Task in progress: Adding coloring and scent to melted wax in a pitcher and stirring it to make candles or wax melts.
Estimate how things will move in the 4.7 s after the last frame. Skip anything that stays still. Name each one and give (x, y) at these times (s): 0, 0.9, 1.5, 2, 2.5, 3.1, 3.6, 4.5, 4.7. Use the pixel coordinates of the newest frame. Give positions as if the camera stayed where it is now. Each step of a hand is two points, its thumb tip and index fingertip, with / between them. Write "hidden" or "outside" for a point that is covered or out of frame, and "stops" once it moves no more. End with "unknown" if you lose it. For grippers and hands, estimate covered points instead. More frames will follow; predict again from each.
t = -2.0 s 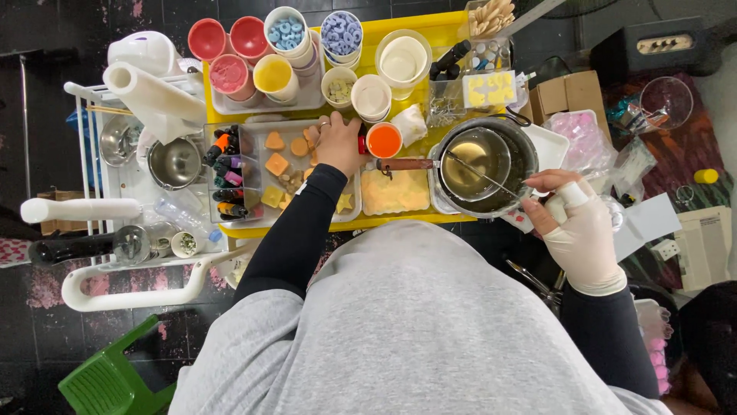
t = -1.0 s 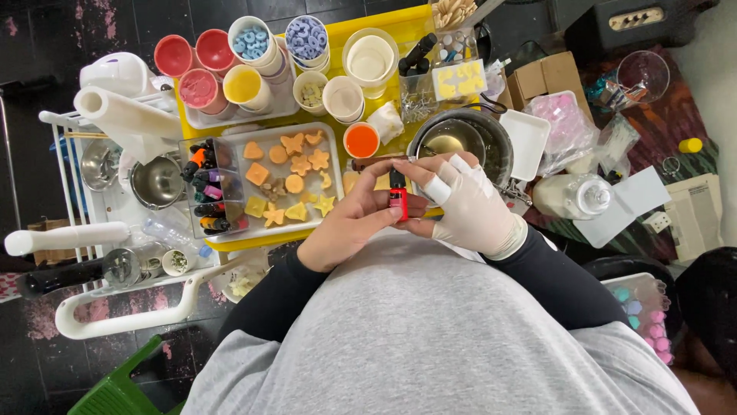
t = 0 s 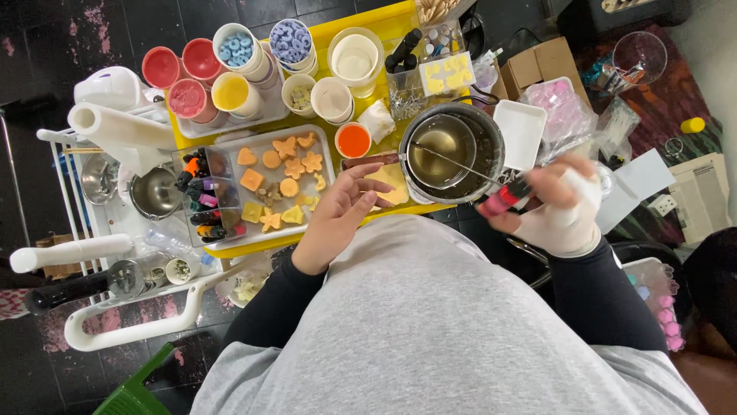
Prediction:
red dye dropper bottle: (500, 201) (566, 145) (553, 149) (458, 206) (441, 214) (536, 136) (565, 126) (419, 203) (433, 202)
black dye bottle cap: (522, 186) (601, 125) (591, 124) hidden hidden (568, 115) (599, 106) (394, 193) (405, 197)
left hand: (372, 195)/(380, 167) (374, 197)/(382, 175) (378, 200)/(387, 177) (382, 202)/(391, 180) (387, 200)/(397, 179) (388, 203)/(399, 180) (388, 204)/(400, 181) (397, 204)/(399, 183) (406, 209)/(410, 188)
right hand: (493, 202)/(534, 177) (527, 159)/(609, 119) (522, 159)/(604, 109) (465, 207)/(474, 180) (454, 220)/(453, 186) (503, 148)/(581, 99) (530, 131)/(608, 94) (418, 238)/(409, 176) (421, 218)/(433, 193)

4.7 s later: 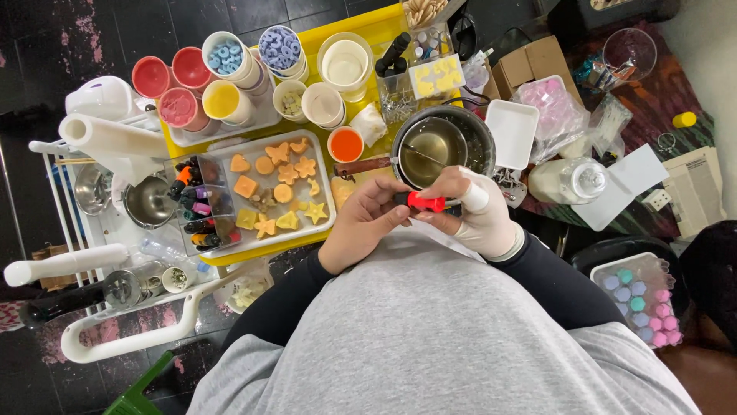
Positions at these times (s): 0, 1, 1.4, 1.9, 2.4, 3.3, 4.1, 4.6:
red dye dropper bottle: (428, 203) (517, 155) (504, 153) (460, 173) (422, 196) (416, 201) (461, 165) (448, 156)
black dye bottle cap: (401, 198) (481, 162) (458, 173) (430, 187) (415, 193) (385, 205) (347, 196) (337, 204)
left hand: (402, 210)/(406, 190) (380, 196)/(390, 181) (382, 198)/(392, 183) (416, 220)/(406, 173) (399, 217)/(415, 198) (400, 208)/(389, 202) (363, 188)/(364, 201) (352, 193)/(355, 206)
right hand: (417, 219)/(427, 194) (521, 152)/(523, 159) (503, 151)/(507, 145) (461, 170)/(461, 161) (437, 182)/(423, 188) (414, 203)/(402, 184) (449, 170)/(454, 158) (435, 157)/(443, 151)

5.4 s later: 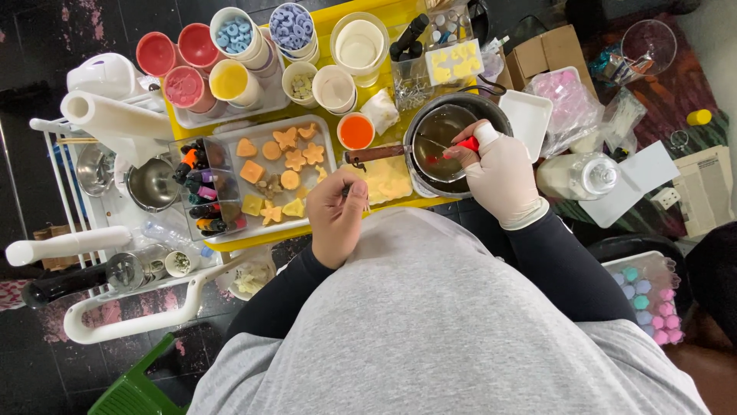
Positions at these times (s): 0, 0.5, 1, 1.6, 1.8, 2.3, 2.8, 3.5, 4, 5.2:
red dye dropper bottle: (466, 145) (469, 141) (483, 116) (486, 115) (486, 115) (472, 110) (467, 112) (492, 119) stops
right hand: (452, 147)/(460, 142) (453, 142)/(462, 138) (464, 111)/(476, 112) (467, 109)/(479, 112) (468, 109)/(478, 111) (451, 106)/(468, 104) (449, 110)/(463, 108) (472, 114)/(489, 118) stops

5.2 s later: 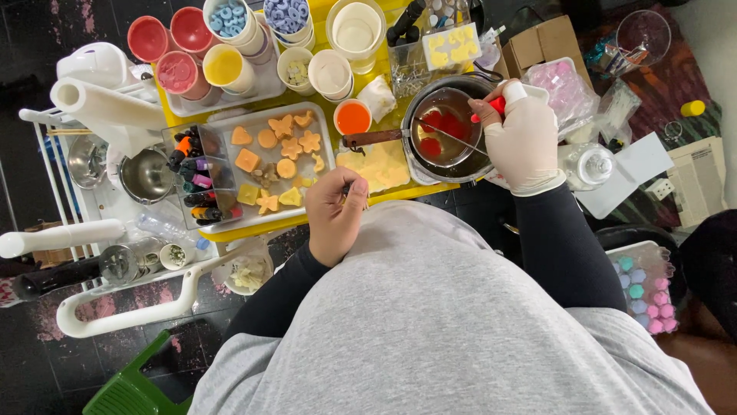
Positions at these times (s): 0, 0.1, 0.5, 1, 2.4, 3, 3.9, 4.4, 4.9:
red dye dropper bottle: (492, 107) (493, 108) (493, 108) (497, 101) (404, 181) (403, 186) (320, 181) (186, 216) (171, 164)
black dye bottle cap: (346, 189) (345, 189) (344, 188) (347, 184) (369, 186) (368, 189) (291, 190) (155, 224) (159, 181)
left hand: (364, 181)/(363, 193) (362, 182)/(362, 192) (362, 181)/(362, 191) (365, 178)/(366, 184) (396, 196)/(388, 171) (394, 197)/(385, 175) (326, 187)/(320, 166) (180, 213)/(169, 212) (189, 167)/(179, 174)
right hand: (472, 101)/(488, 106) (475, 101)/(489, 106) (475, 102)/(490, 105) (491, 92)/(498, 88) (407, 201)/(413, 165) (437, 183)/(420, 176) (406, 181)/(399, 162) (408, 164)/(401, 158) (410, 166)/(405, 160)

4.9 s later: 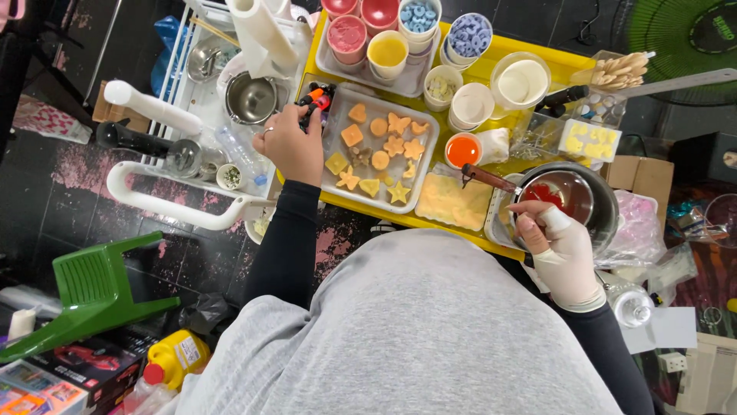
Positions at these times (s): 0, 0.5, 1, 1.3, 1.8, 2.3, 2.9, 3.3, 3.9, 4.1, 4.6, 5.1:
red dye dropper bottle: (320, 105) (327, 94) (349, 94) stops
black dye bottle cap: (307, 114) (328, 110) (353, 106) stops
thin metal stirring rod: (588, 223) (588, 223) (588, 223) (588, 223) (597, 222) (609, 226) (601, 228) (612, 216) (592, 219) (592, 230) (601, 207) (590, 232)
left hand: (317, 113)/(306, 114) (331, 118)/(322, 100) (441, 171)/(441, 156) (478, 191)/(486, 163) (481, 185)/(490, 173) (471, 182)/(496, 177) (474, 181)/(499, 177) (472, 181)/(498, 177) stops
right hand: (521, 220)/(513, 212) (525, 221)/(518, 213) (584, 248)/(611, 239) (562, 272)/(604, 260) (580, 252)/(585, 245) (590, 244)/(583, 250) (566, 246)/(563, 246) (579, 237)/(570, 240) (568, 229)/(565, 231) (575, 231)/(571, 236) (565, 226)/(563, 227) (578, 231)/(571, 233)

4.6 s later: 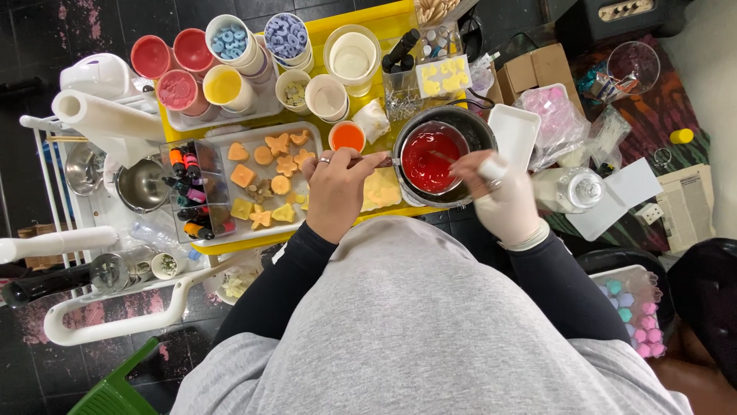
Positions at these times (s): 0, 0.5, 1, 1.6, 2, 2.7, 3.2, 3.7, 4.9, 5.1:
thin metal stirring rod: (443, 158) (452, 182) (440, 172) (450, 182) (441, 179) (447, 163) (440, 162) (458, 170) (455, 161) (428, 171)
right hand: (456, 172)/(457, 173) (471, 169)/(469, 174) (456, 175)/(456, 175) (468, 170)/(461, 172) (467, 169)/(460, 172) (455, 166)/(453, 159) (456, 174)/(451, 166) (477, 167)/(470, 163) (476, 161)/(469, 158) (450, 173)/(445, 170)

